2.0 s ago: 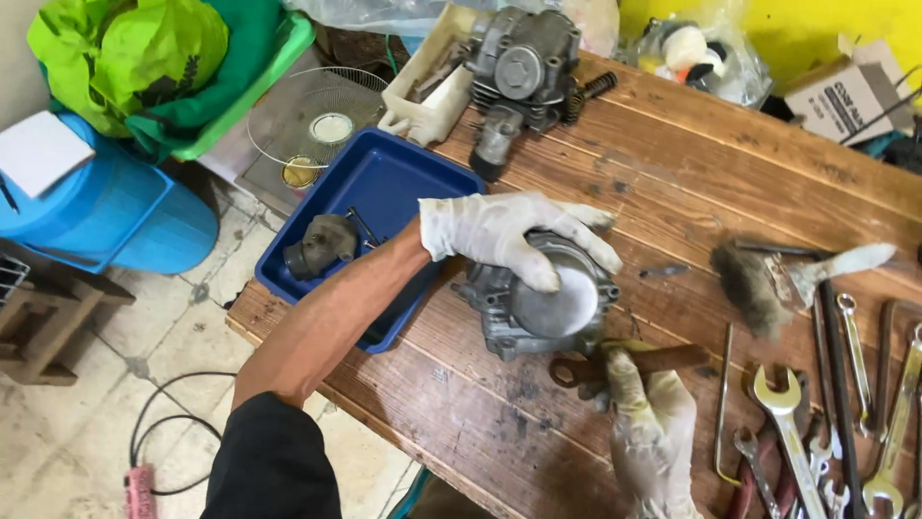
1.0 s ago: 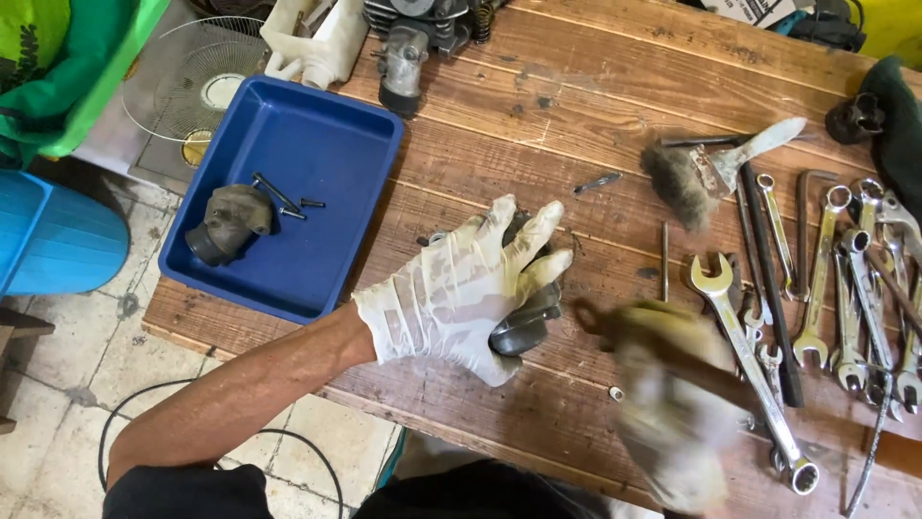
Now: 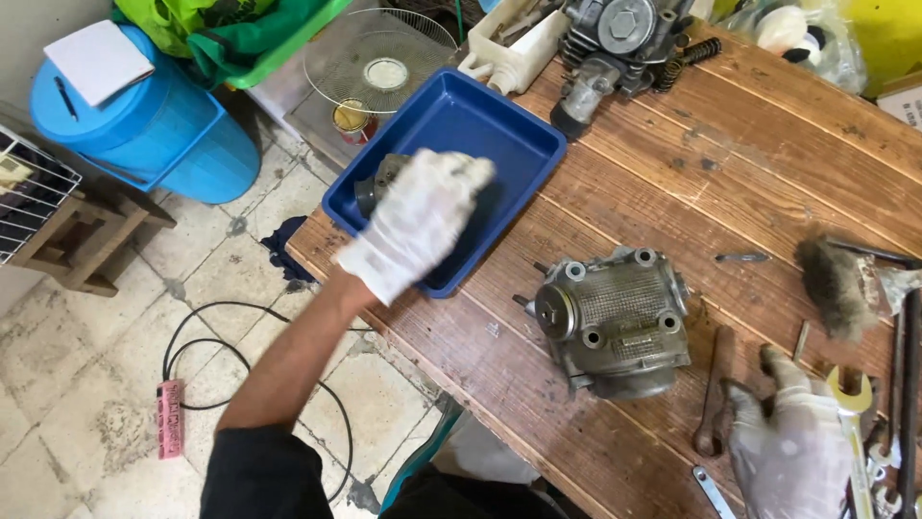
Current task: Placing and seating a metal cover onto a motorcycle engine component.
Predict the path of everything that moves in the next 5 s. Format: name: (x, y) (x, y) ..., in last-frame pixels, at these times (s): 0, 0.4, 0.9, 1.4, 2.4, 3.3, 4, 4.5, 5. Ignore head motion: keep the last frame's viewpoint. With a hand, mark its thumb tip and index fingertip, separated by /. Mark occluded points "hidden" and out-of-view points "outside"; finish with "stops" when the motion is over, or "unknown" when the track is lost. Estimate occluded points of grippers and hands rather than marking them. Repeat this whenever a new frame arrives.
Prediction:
grey metal cylinder head with cover: (612, 323) (612, 323) (612, 323) (612, 323) (637, 332) stops
short dark bolt: hidden hidden hidden (587, 441) (640, 364) hidden hidden hidden hidden
left hand: (464, 191)/(489, 168) (445, 189)/(450, 198) (533, 284)/(542, 260) (627, 441)/(628, 413) (688, 299)/(702, 282) (685, 298)/(703, 278) (681, 295)/(697, 276) stops
right hand: (733, 392)/(768, 352) (703, 393)/(727, 356) (717, 426)/(737, 390) (629, 474)/(653, 453) (680, 371)/(669, 376) (691, 376)/(681, 368) (689, 371)/(680, 370) (693, 372)/(672, 371) (690, 372)/(673, 368)

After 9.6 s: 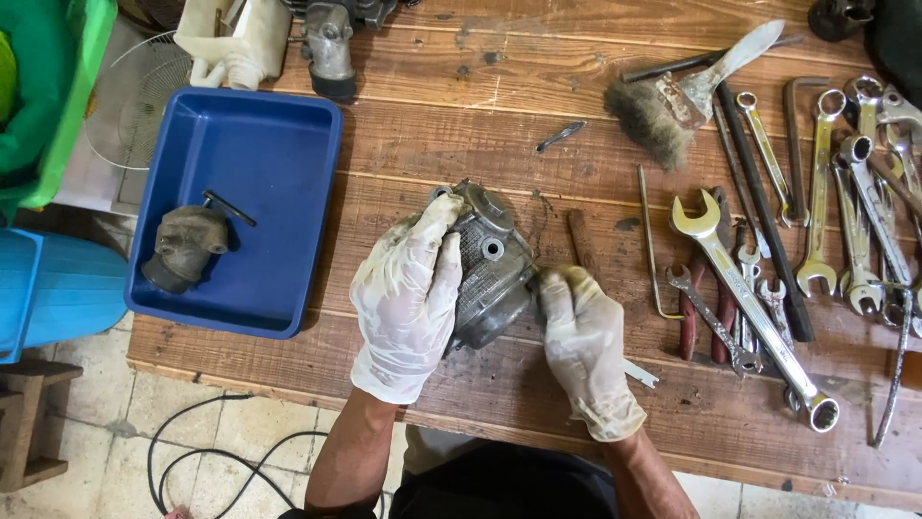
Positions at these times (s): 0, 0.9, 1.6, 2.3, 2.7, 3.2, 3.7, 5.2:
grey metal cylinder head with cover: (480, 267) (480, 269) (479, 269) (478, 266) (459, 260) stops
short dark bolt: hidden hidden (534, 273) (533, 253) (533, 241) stops
left hand: (455, 233)/(455, 205) (456, 233)/(457, 206) (456, 232)/(456, 205) (459, 236)/(456, 207) (462, 303)/(462, 266) (468, 396)/(468, 372) (447, 339)/(365, 282) (459, 346)/(368, 279)
right hand: (543, 280)/(537, 281) (544, 277)/(534, 274) (542, 279)/(536, 272) (540, 272)/(528, 272) (577, 273)/(572, 245) (539, 379)/(533, 353) (499, 372)/(501, 343) (490, 352)/(492, 348)

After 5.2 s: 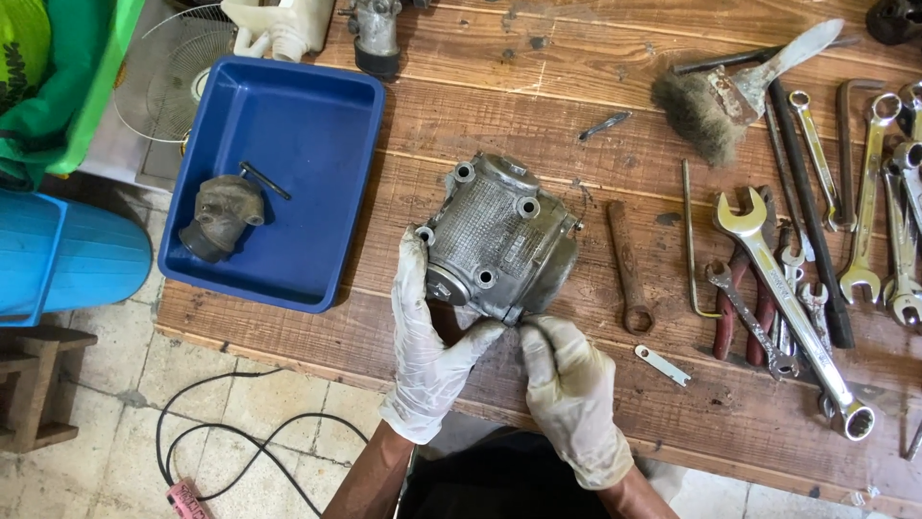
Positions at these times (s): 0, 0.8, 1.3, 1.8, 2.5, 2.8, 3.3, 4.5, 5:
right hand: (527, 334)/(528, 330) (528, 325)/(529, 353) (522, 337)/(528, 323) (527, 326)/(521, 348) (520, 334)/(524, 323) (519, 335)/(526, 325) (524, 331)/(528, 325) (515, 336)/(528, 322) (525, 320)/(525, 345)

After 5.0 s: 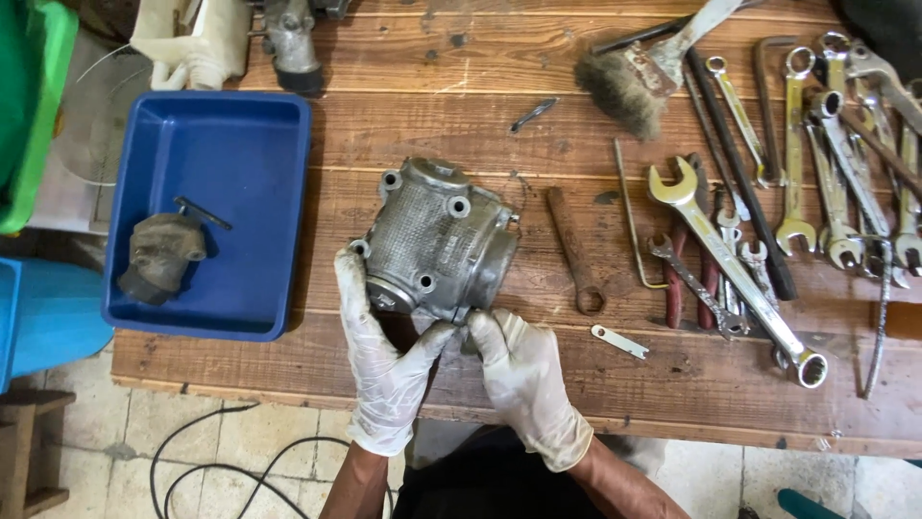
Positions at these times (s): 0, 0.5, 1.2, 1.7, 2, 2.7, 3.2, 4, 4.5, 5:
grey metal cylinder head with cover: (435, 242) (439, 243) (431, 240) (428, 243) (425, 245) (431, 239) (452, 238) (456, 236) (426, 230) (399, 228)
large silver combination wrench: (738, 272) (738, 272) (738, 272) (738, 272) (738, 272) (738, 272) (738, 272) (728, 256) (711, 242) (732, 255)
left hand: (446, 326)/(340, 263) (450, 325)/(342, 264) (443, 325)/(337, 264) (438, 327)/(339, 265) (440, 328)/(338, 266) (439, 327)/(340, 263) (476, 330)/(382, 247) (504, 305)/(464, 186) (428, 302)/(406, 160) (396, 284)/(387, 142)
right hand: (469, 319)/(476, 344) (468, 326)/(475, 343) (469, 340)/(474, 320) (471, 322)/(467, 350) (466, 339)/(470, 317) (466, 335)/(470, 321) (523, 379)/(513, 361) (779, 339)/(794, 296) (763, 321)/(780, 278) (477, 213)/(461, 176)

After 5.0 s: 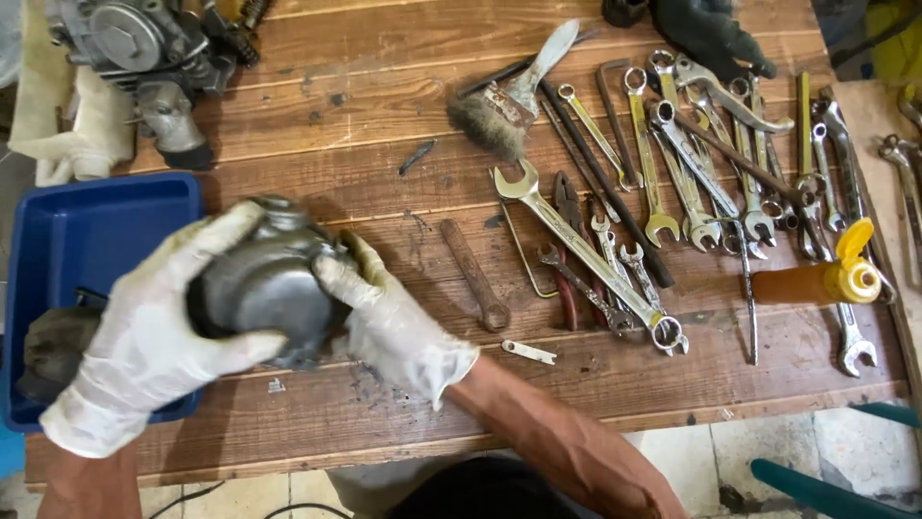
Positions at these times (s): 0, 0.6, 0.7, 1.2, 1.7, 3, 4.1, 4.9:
grey metal cylinder head with cover: (269, 285) (338, 337) (342, 328) (353, 316) (361, 314) (351, 325) stops
large silver combination wrench: (588, 255) (588, 255) (588, 255) (577, 243) (644, 198) (599, 220) stops
small silver combination wrench: (596, 136) (596, 136) (596, 136) (596, 136) (596, 136) (649, 262) (453, 273) (439, 308)
left hand: (277, 338)/(246, 208) (331, 414)/(359, 269) (374, 424)/(354, 262) (356, 409)/(344, 247) (375, 387)/(344, 240) (398, 383)/(335, 259) (395, 389)/(334, 264) (387, 397)/(335, 256)
right hand: (328, 261)/(338, 225) (360, 393)/(389, 317) (355, 401)/(386, 309) (623, 310)/(630, 266) (669, 274)/(683, 236) (649, 303)/(649, 277) (506, 274)/(426, 262) (435, 344)/(468, 370)

